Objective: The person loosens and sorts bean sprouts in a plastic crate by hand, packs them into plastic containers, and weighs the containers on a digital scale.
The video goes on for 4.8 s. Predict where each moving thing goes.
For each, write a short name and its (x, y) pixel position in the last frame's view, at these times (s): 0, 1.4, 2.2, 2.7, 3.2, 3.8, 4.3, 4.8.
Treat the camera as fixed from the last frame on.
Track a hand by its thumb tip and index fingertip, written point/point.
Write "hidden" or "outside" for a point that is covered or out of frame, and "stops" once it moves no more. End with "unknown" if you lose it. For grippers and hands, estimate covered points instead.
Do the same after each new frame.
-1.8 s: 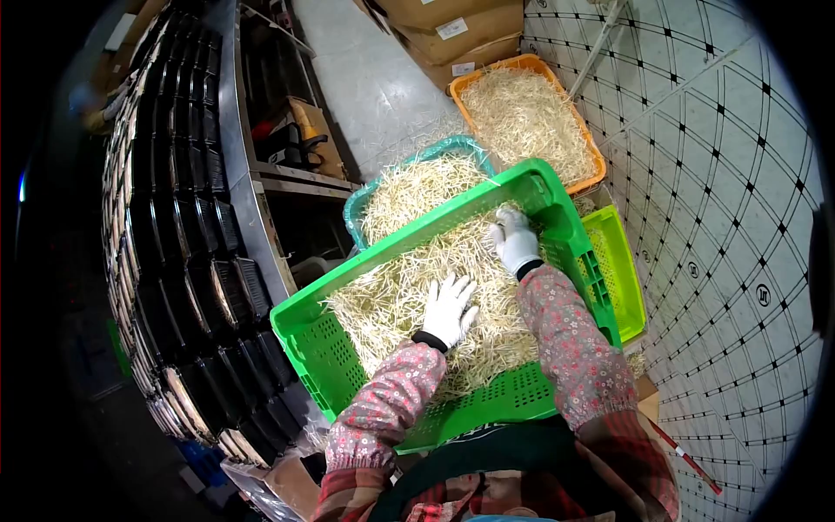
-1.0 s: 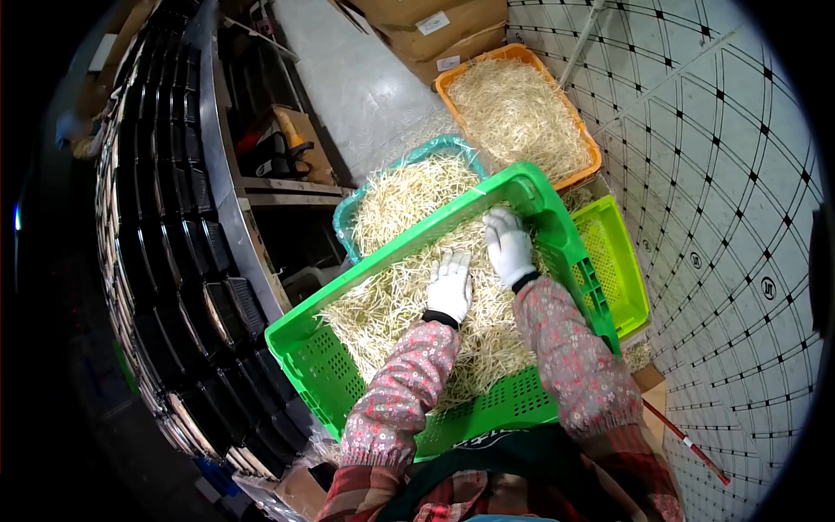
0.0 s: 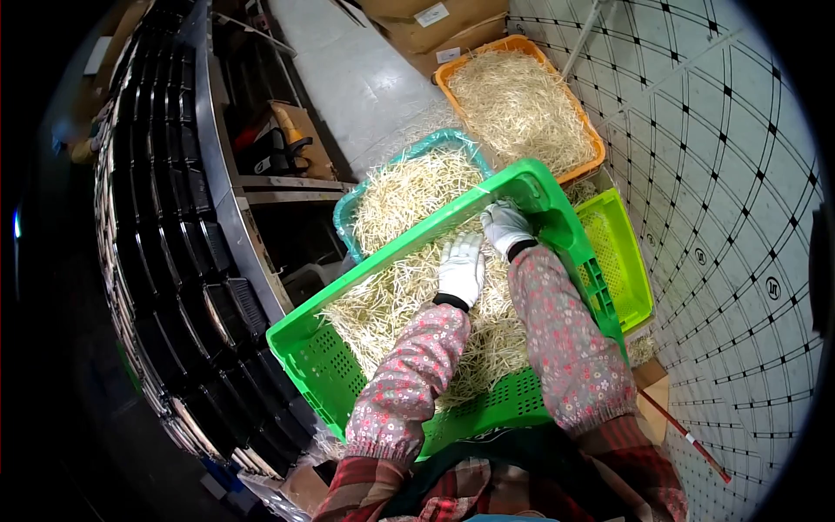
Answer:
left hand: (482, 256)/(479, 236) (427, 330)/(449, 309) (364, 391)/(383, 379) (401, 407)/(411, 381) (394, 404)/(377, 384) (427, 440)/(425, 408) (457, 428)/(431, 391) (390, 412)/(362, 366)
right hand: (479, 215)/(489, 213) (449, 363)/(464, 320) (423, 347)/(420, 321) (400, 397)/(388, 347) (434, 320)/(423, 269) (495, 414)/(485, 392) (475, 429)/(442, 376) (401, 409)/(350, 351)

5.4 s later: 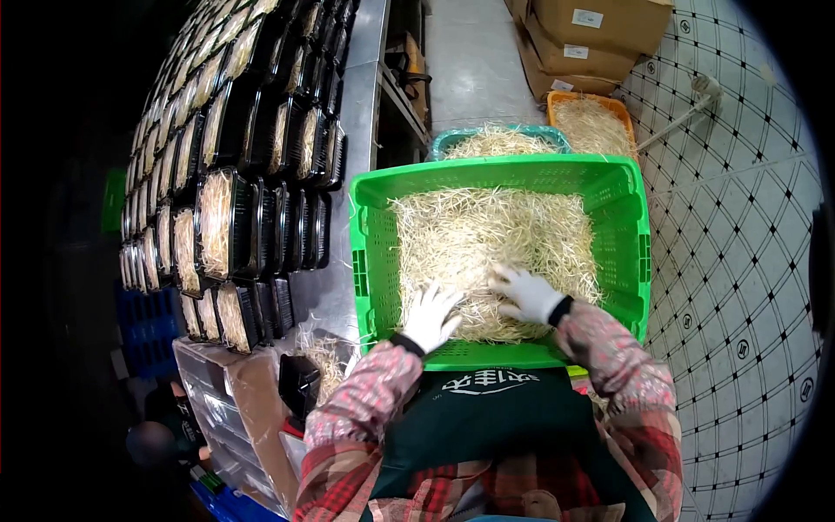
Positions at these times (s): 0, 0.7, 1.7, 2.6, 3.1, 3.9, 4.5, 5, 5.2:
bunch of bean sprouts: hidden hidden hidden hidden hidden hidden (486, 271) (481, 236) (476, 252)
left hand: (458, 315)/(457, 288) (445, 248)/(436, 222) (459, 254)/(436, 232) (457, 276)/(427, 221) (445, 313)/(445, 292) (473, 265)/(453, 236) (477, 291)/(462, 261) (468, 281)/(483, 246) (458, 287)/(438, 259)
right hand: (503, 309)/(491, 281) (495, 233)/(487, 213) (462, 255)/(464, 218) (481, 257)/(475, 197) (522, 257)/(518, 239) (479, 265)/(477, 224) (511, 275)/(498, 242) (495, 244)/(502, 207) (492, 217)/(512, 186)

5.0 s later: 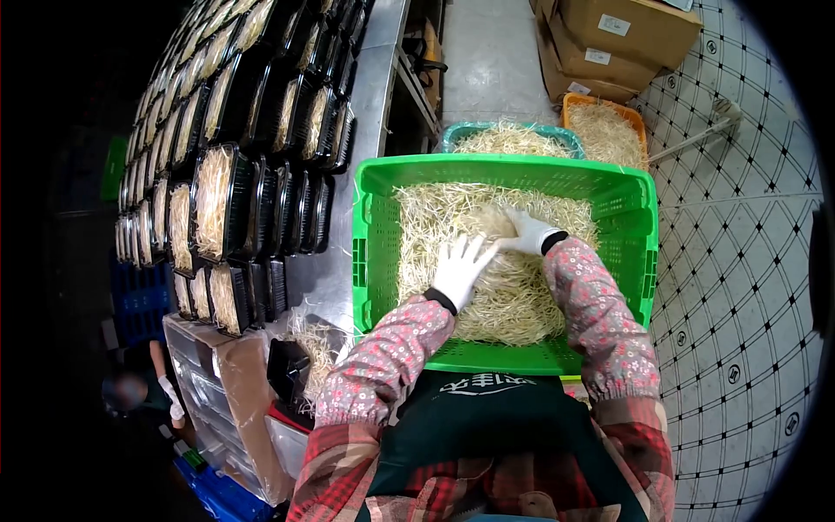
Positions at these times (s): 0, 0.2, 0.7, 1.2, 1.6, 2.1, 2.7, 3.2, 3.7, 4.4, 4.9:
black plastic tray: (287, 371) (287, 371) (287, 371) (287, 371) (290, 360) (267, 425) (287, 459) (279, 470) (282, 464) stops
bunch of bean sprouts: (488, 235) (480, 250) (469, 272) (485, 245) (489, 251) (291, 403) (283, 462) (279, 470) (280, 461) stops
left hand: (470, 280)/(489, 246) (459, 284)/(440, 254) (469, 283)/(460, 272) (273, 398)/(266, 405) (286, 387)/(294, 388) (264, 440)/(239, 437) (286, 467)/(269, 466) (279, 484)/(265, 482) (288, 462)/(269, 457) (293, 466)/(267, 467) (284, 457)/(268, 454)
right hand: (501, 244)/(511, 207) (501, 216)/(523, 186) (479, 296)/(488, 239) (489, 266)/(494, 223) (492, 278)/(490, 231) (308, 399)/(282, 383) (292, 461)/(277, 459) (253, 466)/(235, 455) (290, 451)/(258, 445) (252, 415)/(253, 410) (285, 454)/(283, 446)

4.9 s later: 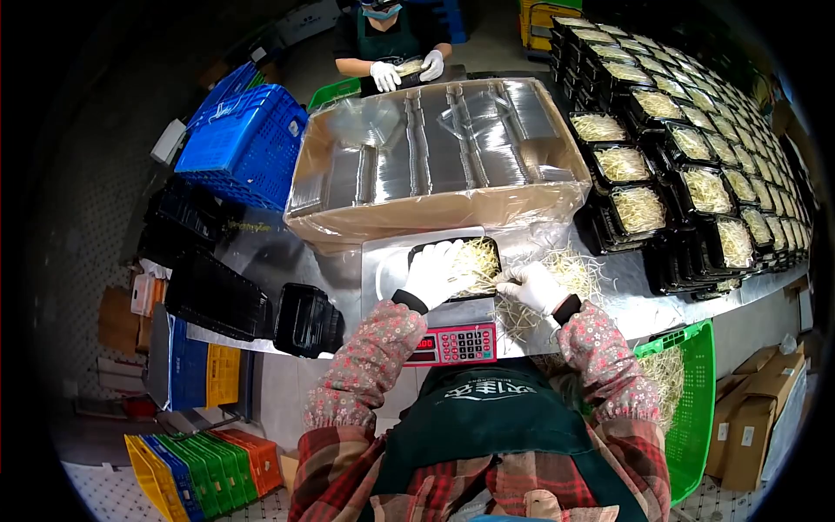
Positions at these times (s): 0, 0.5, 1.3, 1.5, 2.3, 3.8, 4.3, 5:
black plastic tray: (455, 269) (450, 272) (454, 270) (454, 273) (454, 273) (451, 268) (451, 264) (580, 130)
bunch of bean sprouts: (463, 268) (447, 272) (456, 270) (455, 273) (455, 273) (451, 268) (451, 264) (580, 130)
clear plastic lid: hidden hidden hidden hidden (450, 264) (452, 266) (451, 263) (578, 130)
left hand: (466, 275)/(459, 247) (445, 299)/(413, 247) (461, 277)/(458, 255) (452, 279)/(434, 239) (362, 249)/(388, 237) (419, 295)/(417, 294) (456, 295)/(461, 291) (429, 298)/(442, 303)
right hand: (500, 289)/(501, 281) (462, 255)/(460, 250) (450, 269)/(462, 252) (529, 157)/(529, 145) (511, 284)/(487, 266) (497, 275)/(502, 277) (409, 265)/(415, 232) (602, 137)/(605, 144)

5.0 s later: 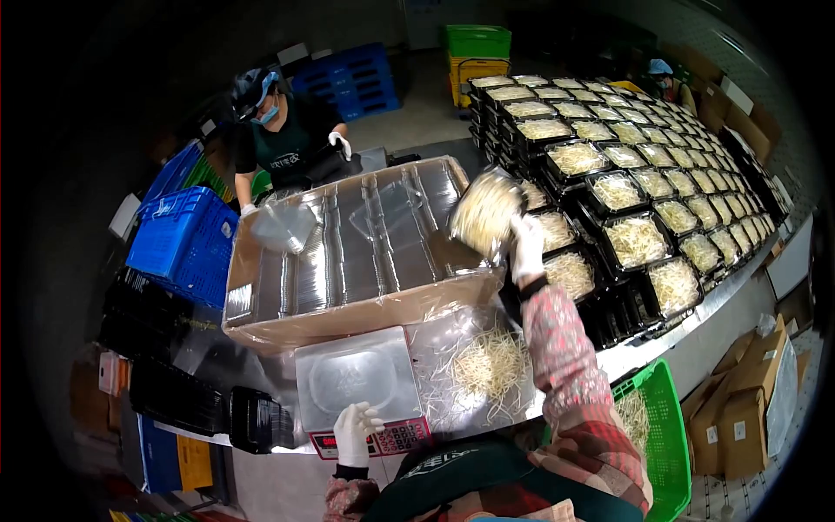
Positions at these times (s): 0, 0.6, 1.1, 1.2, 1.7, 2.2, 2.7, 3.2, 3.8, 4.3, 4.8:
black plastic tray: (487, 214) (539, 231) stops
black plastic tray: (252, 420) (252, 420) (247, 414) (244, 413) (477, 364) (516, 376) (509, 366) stops
bunch of bean sprouts: (487, 214) (539, 231) stops
clear plastic lid: (487, 213) (539, 230) stops
bunch of bean sprouts: hidden hidden hidden hidden hidden hidden hidden (624, 476) (604, 473) (621, 467) (615, 463)
left hand: (351, 405)/(365, 407) (308, 421)/(289, 412) (261, 423)/(258, 425) (250, 420)/(251, 428) (443, 403)/(454, 397) (553, 414)/(570, 385) (581, 494)/(612, 482) (612, 475)/(624, 464) (584, 459)/(605, 443) (594, 446)/(605, 438) (582, 468)/(621, 452)
right hand: (509, 219)/(512, 226) (537, 208)/(535, 211) (509, 342)/(503, 332) (491, 367)/(487, 360) (516, 459)/(516, 451) outside outside/(617, 495) (627, 491)/(631, 482) (604, 500)/(619, 480) (634, 495)/(639, 484) (601, 485)/(638, 458)

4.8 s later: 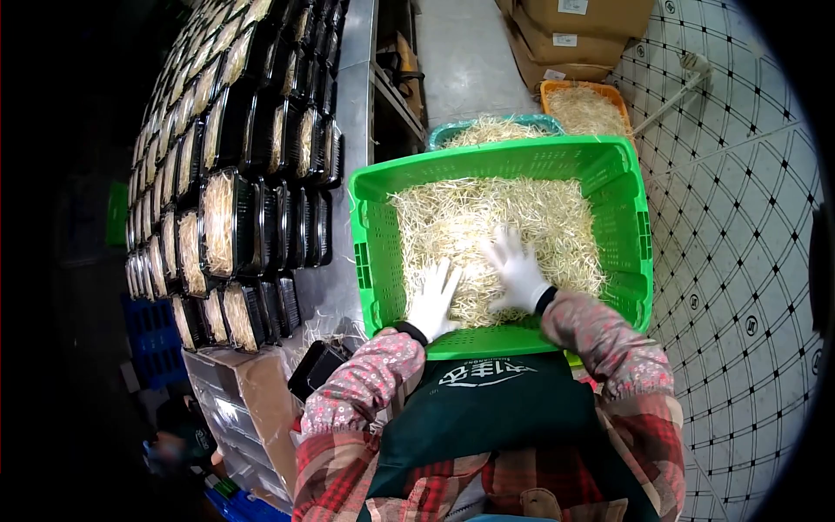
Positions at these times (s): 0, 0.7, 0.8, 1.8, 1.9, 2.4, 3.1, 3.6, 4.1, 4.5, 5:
black plastic tray: (317, 371) (317, 371) (317, 371) (317, 371) (317, 371) (317, 371) (317, 371) (327, 365) (289, 414) (319, 445) (323, 456)
bunch of bean sprouts: (472, 277) (488, 241) (489, 234) (494, 233) (482, 251) (454, 288) (474, 246) (470, 255) (313, 405) (308, 475) (312, 478)
left hand: (458, 322)/(459, 266) (460, 269)/(451, 255) (452, 282)/(449, 267) (473, 275)/(473, 239) (472, 280)/(462, 237) (440, 281)/(438, 277) (293, 394)/(279, 394) (315, 392)/(325, 396) (284, 444)/(260, 449) (316, 479)/(309, 471) (317, 479)/(301, 479)
right hand: (496, 304)/(484, 238) (519, 226)/(516, 211) (520, 210)/(524, 199) (515, 212)/(508, 194) (504, 237)/(492, 215) (469, 312)/(461, 249) (478, 267)/(472, 214) (474, 272)/(461, 234) (320, 399)/(304, 387) (313, 478)/(300, 478) (319, 485)/(296, 482)

